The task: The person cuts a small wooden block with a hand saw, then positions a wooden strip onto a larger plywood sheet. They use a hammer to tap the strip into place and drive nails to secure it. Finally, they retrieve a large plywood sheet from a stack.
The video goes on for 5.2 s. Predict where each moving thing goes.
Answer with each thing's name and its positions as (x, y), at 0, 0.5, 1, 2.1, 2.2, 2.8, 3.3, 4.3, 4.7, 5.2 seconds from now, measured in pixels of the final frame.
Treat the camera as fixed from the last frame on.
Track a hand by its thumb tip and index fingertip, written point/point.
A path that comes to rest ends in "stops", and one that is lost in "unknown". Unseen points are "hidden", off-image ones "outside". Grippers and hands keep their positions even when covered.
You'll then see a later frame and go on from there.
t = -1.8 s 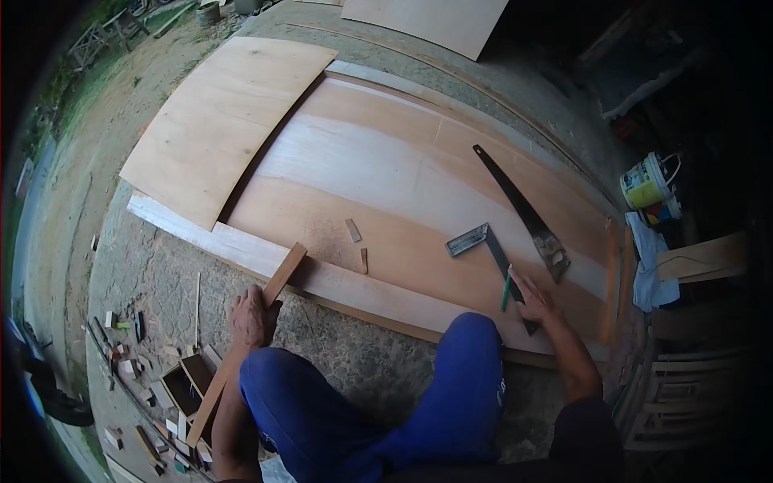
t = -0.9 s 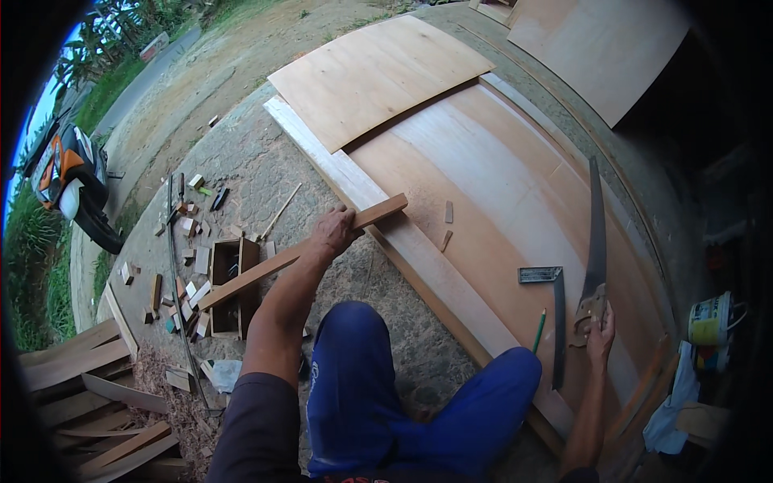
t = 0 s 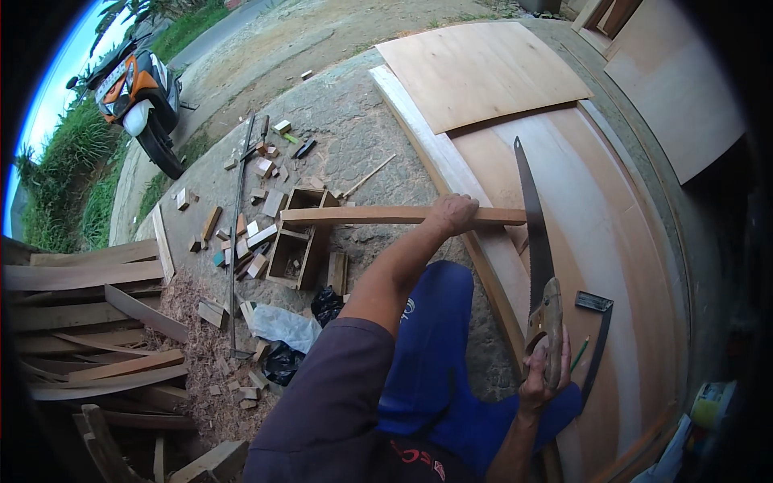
hand saw: (541, 272) (530, 276) (529, 275) (540, 302) (538, 296) (535, 286) (536, 293) (538, 328) (519, 240) (530, 323)
left hand: (469, 216)/(468, 212) (479, 221)/(494, 207) (478, 222)/(496, 210) (479, 223)/(499, 210) (479, 223)/(500, 210) (476, 224)/(471, 216) (476, 223)/(472, 217) (478, 223)/(473, 216) (477, 231)/(469, 220) (479, 231)/(470, 220)
right hand: (542, 350)/(561, 327) (523, 351)/(547, 330) (522, 349)/(545, 326) (527, 374)/(552, 350) (528, 370)/(553, 346) (525, 367)/(550, 341) (526, 370)/(548, 347) (520, 406)/(546, 383) (514, 302)/(533, 280) (512, 404)/(539, 379)

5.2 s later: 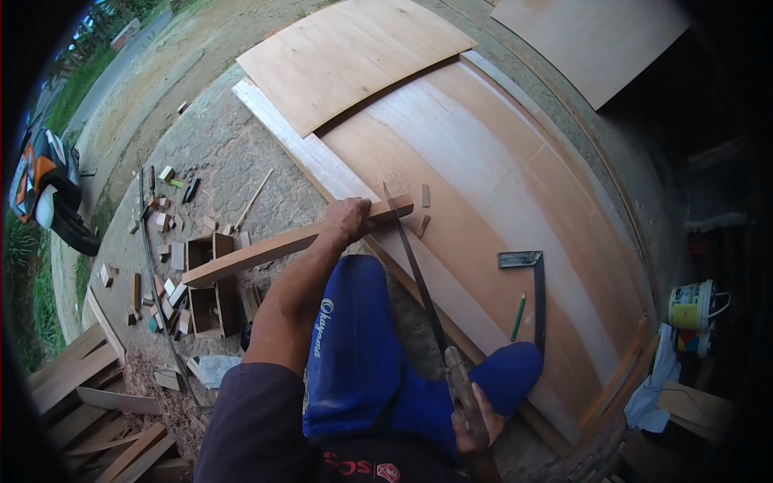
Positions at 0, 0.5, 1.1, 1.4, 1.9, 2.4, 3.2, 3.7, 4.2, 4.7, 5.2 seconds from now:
hand saw: (435, 324) (413, 265) (419, 281) (413, 235) (410, 227) (407, 223) (408, 219) (407, 213) (406, 227) (408, 235) (414, 254)
right hand: (447, 400)/(468, 370) (418, 335)/(440, 305) (435, 362)/(455, 333) (426, 314)/(444, 284) (428, 316)/(444, 285) (425, 302)/(441, 271) (425, 297)/(440, 266) (421, 291)/(436, 261) (425, 308)/(441, 276) (430, 316)/(444, 286) (435, 330)/(450, 299)

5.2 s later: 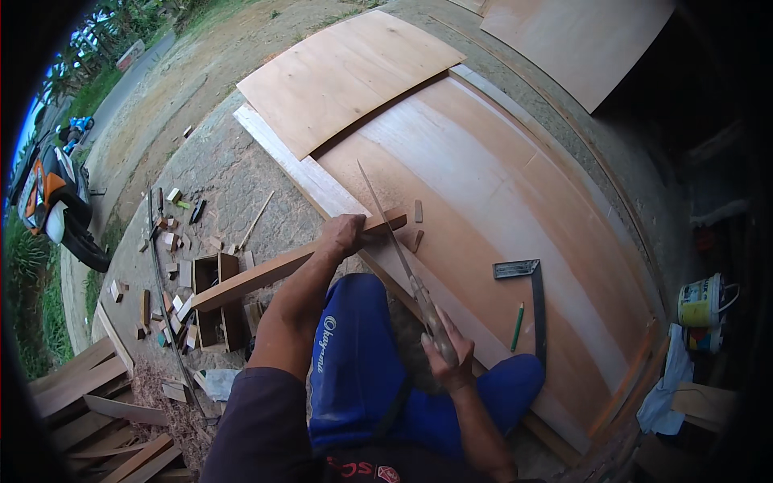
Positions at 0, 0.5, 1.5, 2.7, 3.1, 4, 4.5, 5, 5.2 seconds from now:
hand saw: (407, 268) (411, 272) (426, 308) (394, 221) (413, 259) (419, 282) (420, 264) (413, 248) (437, 303)
right hand: (430, 341)/(444, 311) (433, 351)/(447, 322) (450, 387)/(464, 359) (416, 302)/(426, 274) (435, 333)/(444, 305) (440, 354)/(451, 328) (429, 341)/(438, 313) (425, 326)/(434, 298) (444, 379)/(455, 351)

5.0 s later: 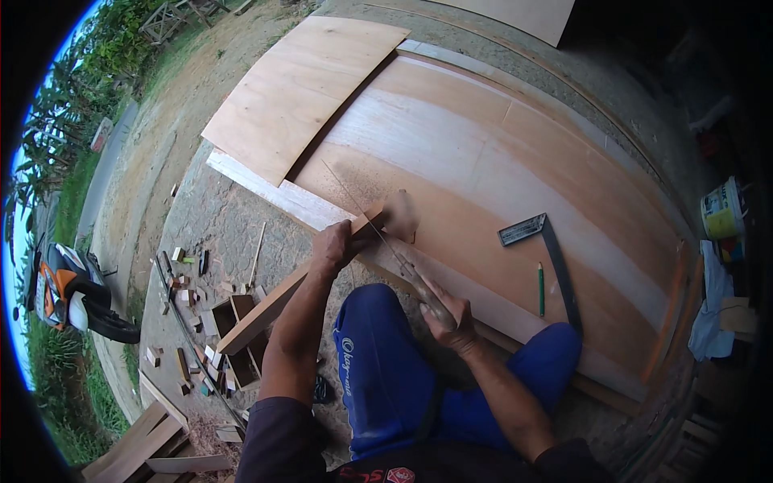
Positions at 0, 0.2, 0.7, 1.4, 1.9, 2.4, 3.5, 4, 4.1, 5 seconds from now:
hand saw: (391, 249) (427, 302) (442, 316) (407, 275) (419, 290) (460, 236) (476, 216) stops
small wooden block: (378, 219) (376, 217) (379, 213) (380, 217) (373, 213) (398, 217) (410, 196) hidden hidden hidden
left hand: (367, 243)/(349, 236) (365, 242)/(347, 236) (365, 242)/(349, 236) (366, 244)/(348, 237) (364, 240)/(345, 234) (367, 244)/(352, 235) (338, 240)/(320, 222) (334, 242)/(318, 226) (328, 244)/(312, 229) (327, 243)/(309, 224)
right hand: (436, 319)/(437, 288) (469, 367)/(471, 338) (474, 376)/(475, 347) (454, 346)/(455, 320) (464, 358)/(467, 328) (485, 326)/(478, 308) (400, 194)/(406, 184) (372, 260)/(374, 244) (379, 263)/(380, 252) (521, 244)/(524, 240)

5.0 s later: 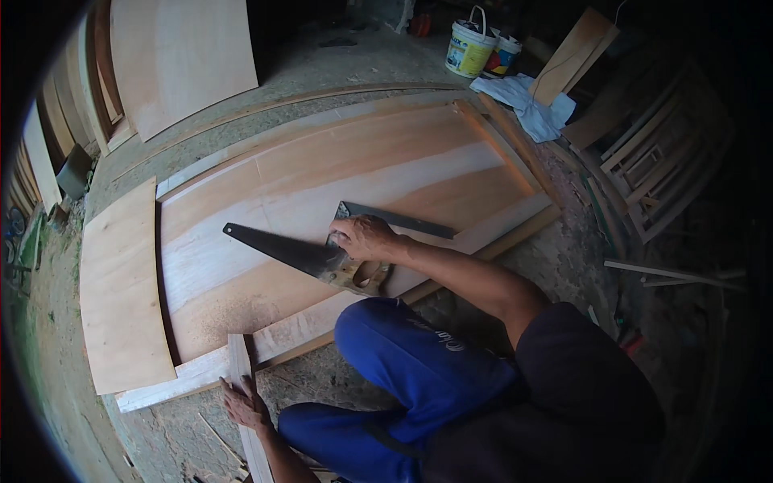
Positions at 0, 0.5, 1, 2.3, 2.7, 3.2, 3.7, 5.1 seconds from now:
long wooden strip: (251, 423) (249, 427) (230, 393) (245, 297) (227, 317) (214, 302) (197, 278) (186, 275)
left hand: (242, 378)/(219, 379) (265, 437)/(233, 425) (241, 409)/(234, 408) (461, 452)/(461, 449) (411, 476)/(409, 474) (192, 392)/(177, 389) (184, 353)/(170, 343) (197, 340)/(196, 336)
right hand: (340, 236)/(340, 231) (345, 274)/(333, 268) (259, 355)/(254, 342) (253, 315)/(257, 307) (237, 335)/(239, 322) (227, 324)/(232, 311) (204, 307)/(210, 294) (192, 298)/(202, 283)

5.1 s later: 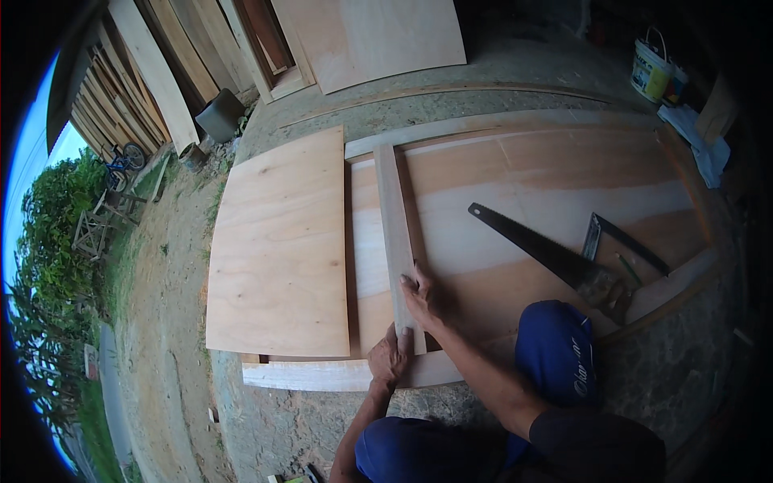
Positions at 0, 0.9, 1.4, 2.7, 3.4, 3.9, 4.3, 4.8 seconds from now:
green-handled hammer: (298, 478) (298, 478) (298, 476) (443, 390) (433, 275) (436, 274) (439, 268) (427, 272)
left hand: (406, 329)/(397, 322) (422, 318)/(407, 326) (301, 464)/(300, 480) (382, 334)/(379, 325) (412, 314)/(409, 306) (414, 312)/(410, 303) (423, 311)/(427, 312) (425, 306)/(420, 315)
right hand: (403, 277)/(415, 262) (429, 347)/(435, 307) (434, 340)/(439, 299) (483, 377)/(468, 360) (420, 295)/(427, 276) (423, 294)/(428, 273) (427, 287)/(435, 268) (440, 299)/(440, 275)

